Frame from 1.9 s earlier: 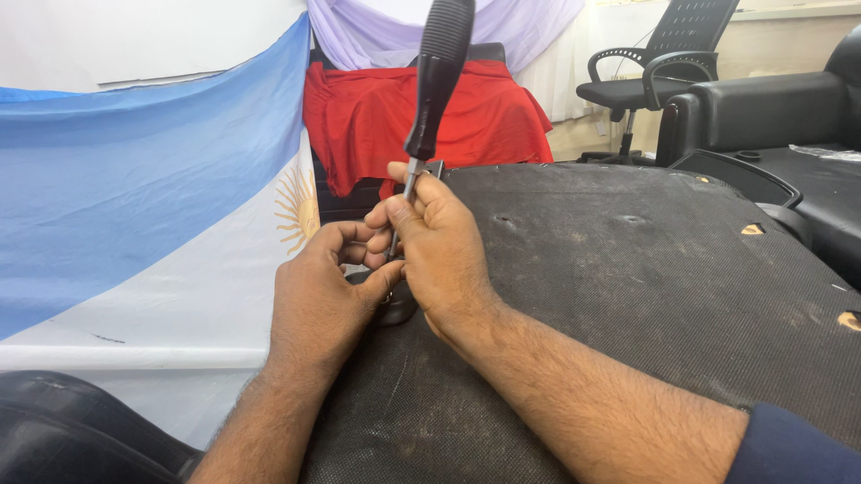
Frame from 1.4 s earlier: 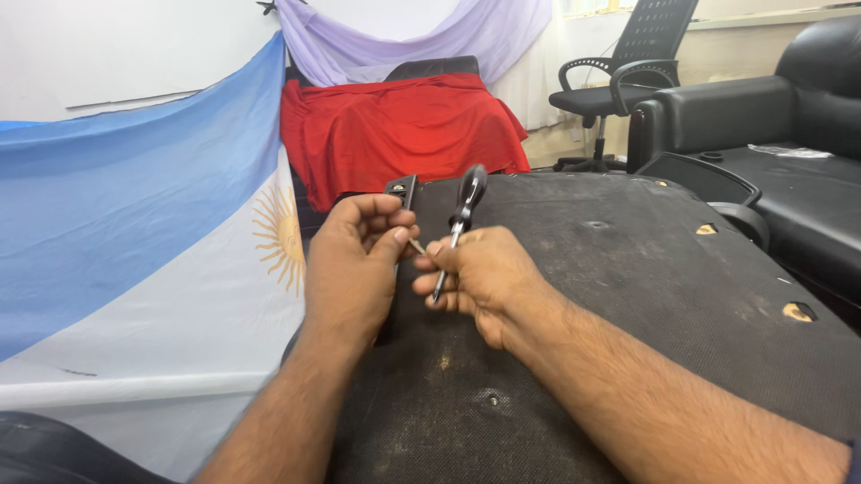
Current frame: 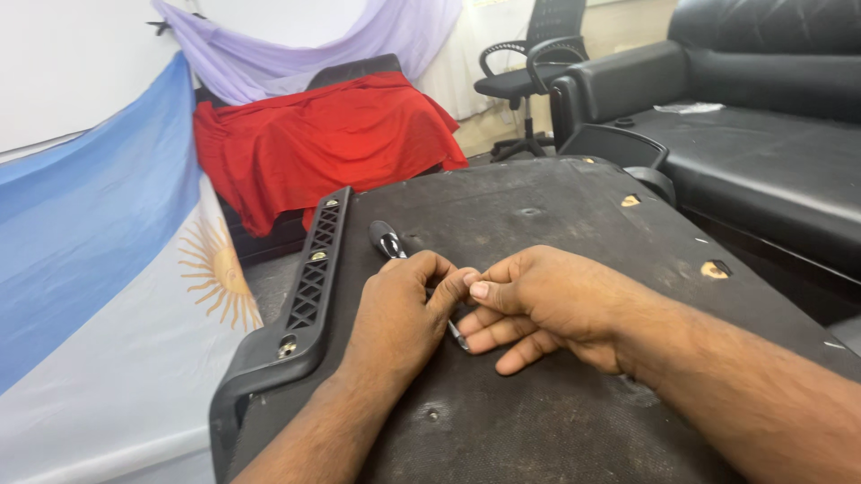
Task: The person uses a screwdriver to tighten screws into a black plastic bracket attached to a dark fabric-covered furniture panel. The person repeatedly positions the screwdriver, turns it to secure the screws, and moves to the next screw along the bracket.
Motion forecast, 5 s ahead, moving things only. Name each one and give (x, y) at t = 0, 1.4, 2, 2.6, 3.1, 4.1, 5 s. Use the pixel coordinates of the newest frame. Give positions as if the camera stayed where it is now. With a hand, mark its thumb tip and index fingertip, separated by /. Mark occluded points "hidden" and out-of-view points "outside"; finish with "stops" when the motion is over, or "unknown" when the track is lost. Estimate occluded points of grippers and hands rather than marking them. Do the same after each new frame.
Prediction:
black-handled screwdriver: (401, 261) (436, 263) (439, 268) (399, 283) (392, 280) (352, 260) (307, 149)
dark fabric-covered chair seat with plastic bracket: (538, 336) (538, 336) (538, 336) (538, 336) (506, 344) (504, 325) (504, 325)
left hand: (468, 273)/(450, 286) (470, 308)/(453, 294) (471, 315)/(454, 297) (432, 332)/(417, 312) (407, 334)/(415, 309) (357, 297)/(337, 247) (325, 216)/(337, 202)
right hand: (472, 276)/(464, 313) outside (830, 401)/(818, 394) (819, 393)/(813, 370) (668, 279)/(649, 316) (328, 217)/(355, 208) (286, 117)/(294, 42)

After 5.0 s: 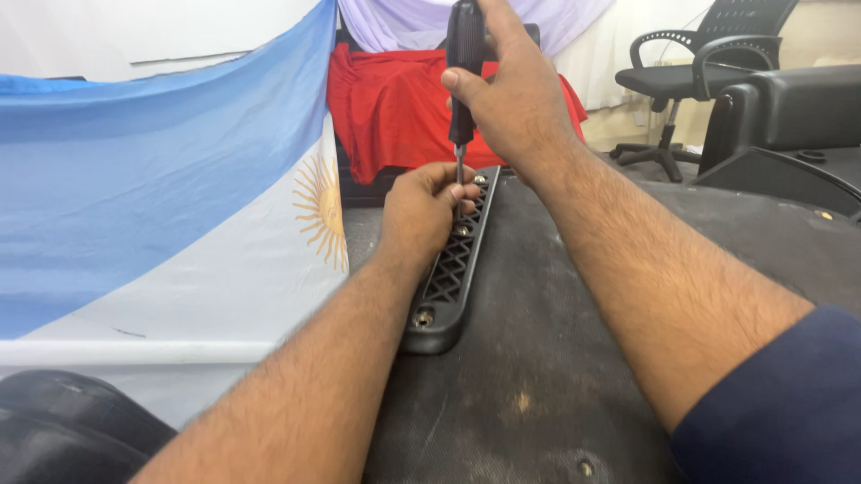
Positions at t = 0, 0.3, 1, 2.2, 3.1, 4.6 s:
black-handled screwdriver: (461, 114) (453, 134) (436, 140) (422, 144) (408, 145) (401, 135)
metal screw: (461, 231) (461, 231) (441, 219) (426, 224) (426, 223) (430, 230)
left hand: (458, 190)/(472, 176) (452, 206)/(464, 195) (448, 209)/(453, 202) (427, 214)/(439, 208) (417, 216)/(431, 212) (428, 212)/(428, 215)
right hand: (453, 76)/outside (444, 98)/(465, 15) (408, 95)/(413, 11) (415, 99)/(412, 36) (400, 100)/(390, 38) (383, 159)/(388, 115)

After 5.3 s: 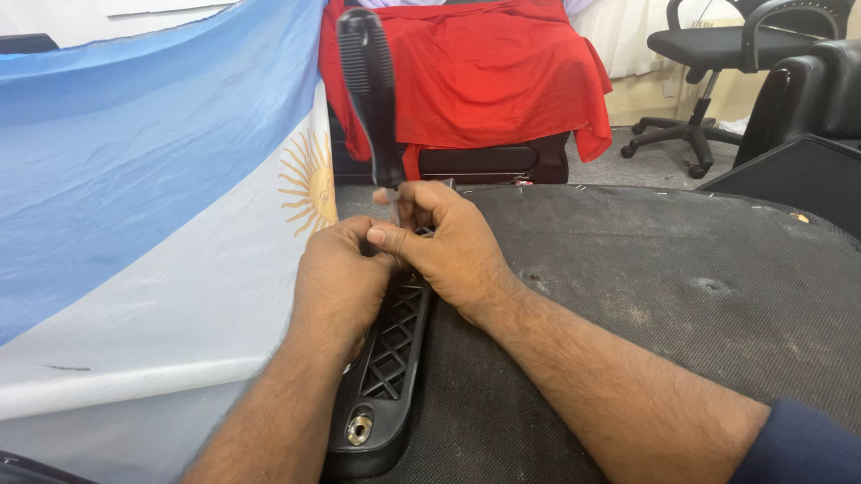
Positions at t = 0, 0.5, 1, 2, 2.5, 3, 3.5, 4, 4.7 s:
left hand: (406, 248)/(407, 248) (390, 278)/(381, 235) (407, 260)/(414, 252) (418, 249)/(420, 248) (405, 255)/(414, 241) (410, 252)/(415, 249) (411, 254)/(422, 243) (406, 256)/(417, 245) (410, 257)/(417, 248)
right hand: (369, 232)/(385, 212) (391, 227)/(387, 197) (392, 218)/(382, 199) (404, 217)/(387, 202) (403, 214)/(387, 206) (394, 222)/(383, 204) (396, 212)/(380, 198) stops

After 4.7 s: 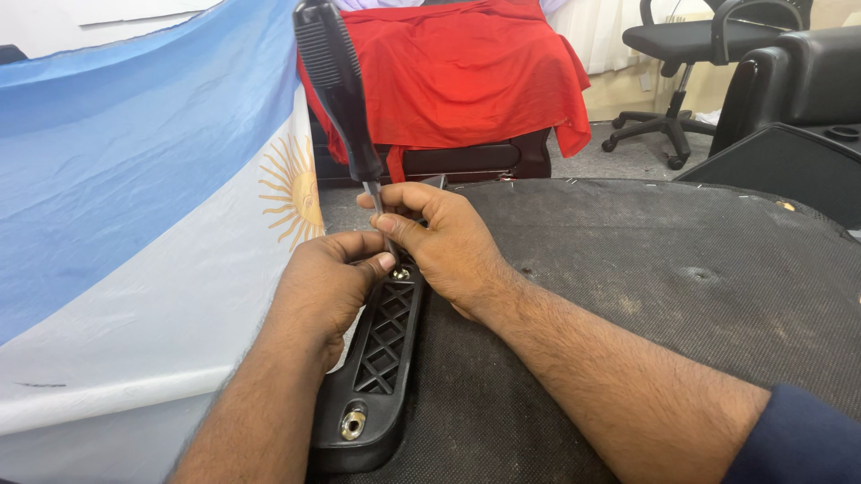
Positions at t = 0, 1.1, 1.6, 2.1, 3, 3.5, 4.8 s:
black-handled screwdriver: (358, 142) (365, 141) (369, 138) (379, 138) (382, 145) (375, 144) (373, 137)

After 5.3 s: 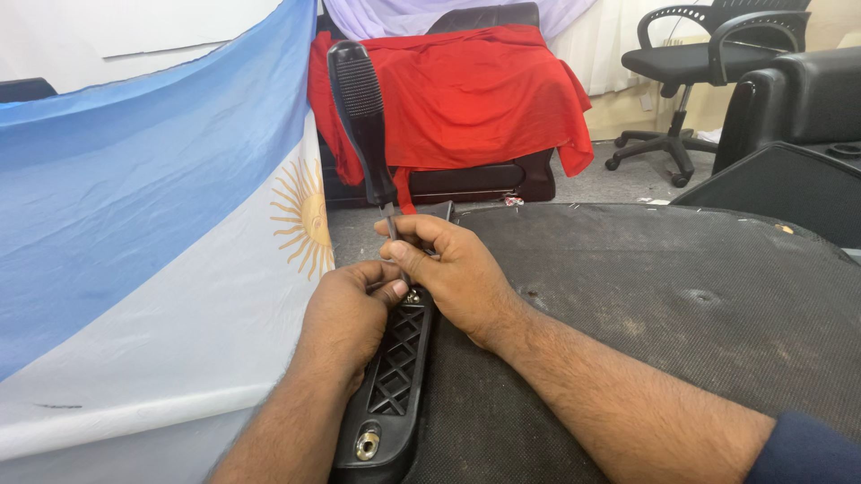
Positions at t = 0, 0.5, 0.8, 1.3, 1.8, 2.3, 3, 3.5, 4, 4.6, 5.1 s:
black-handled screwdriver: (374, 169) (380, 166) (385, 165) (382, 160) (376, 157) (376, 158) (380, 156) (368, 159) (390, 156) (384, 155) (372, 152)
left hand: (407, 284)/(412, 277) (412, 287)/(409, 287) (412, 290)/(405, 294) (405, 283)/(415, 276) (403, 284)/(411, 279) (407, 286)/(406, 278) (414, 289)/(388, 293) (406, 291)/(395, 272) (412, 292)/(387, 279) (410, 287)/(387, 293) (407, 286)/(392, 287)

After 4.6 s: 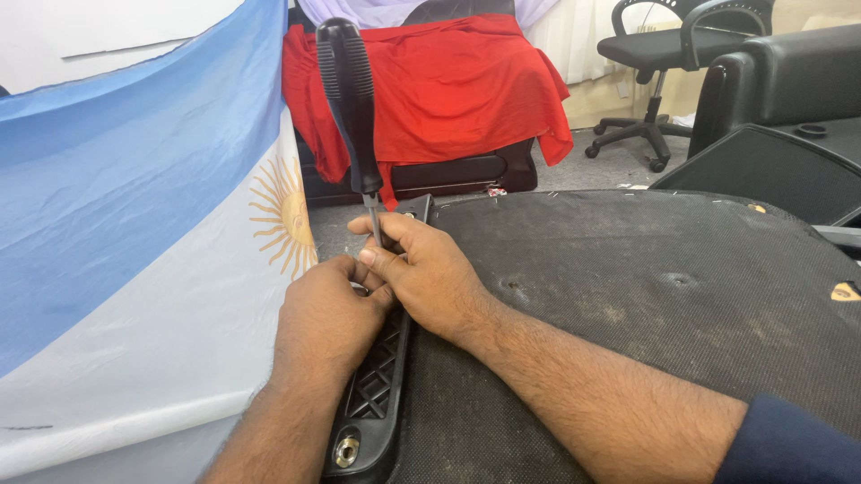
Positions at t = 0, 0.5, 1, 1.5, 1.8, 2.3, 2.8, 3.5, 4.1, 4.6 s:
black-handled screwdriver: (361, 156) (349, 154) (322, 161) (351, 154) (358, 152) (385, 149) (363, 146) (347, 148) (353, 147) (322, 154)
left hand: (391, 289)/(369, 295) (388, 287)/(374, 289) (388, 288)/(379, 279) (389, 288)/(372, 297) (395, 291)/(373, 282) (387, 286)/(366, 297) (387, 284)/(377, 282) (386, 277)/(382, 275) (387, 275)/(368, 287) (388, 280)/(391, 266)
right hand: (366, 254)/(355, 231) (362, 252)/(351, 224) (358, 254)/(347, 240) (368, 244)/(359, 231) (368, 244)/(358, 228) (367, 240)/(361, 217) (363, 242)/(355, 207) (362, 243)/(350, 209) (362, 246)/(353, 211) (359, 252)/(353, 238)

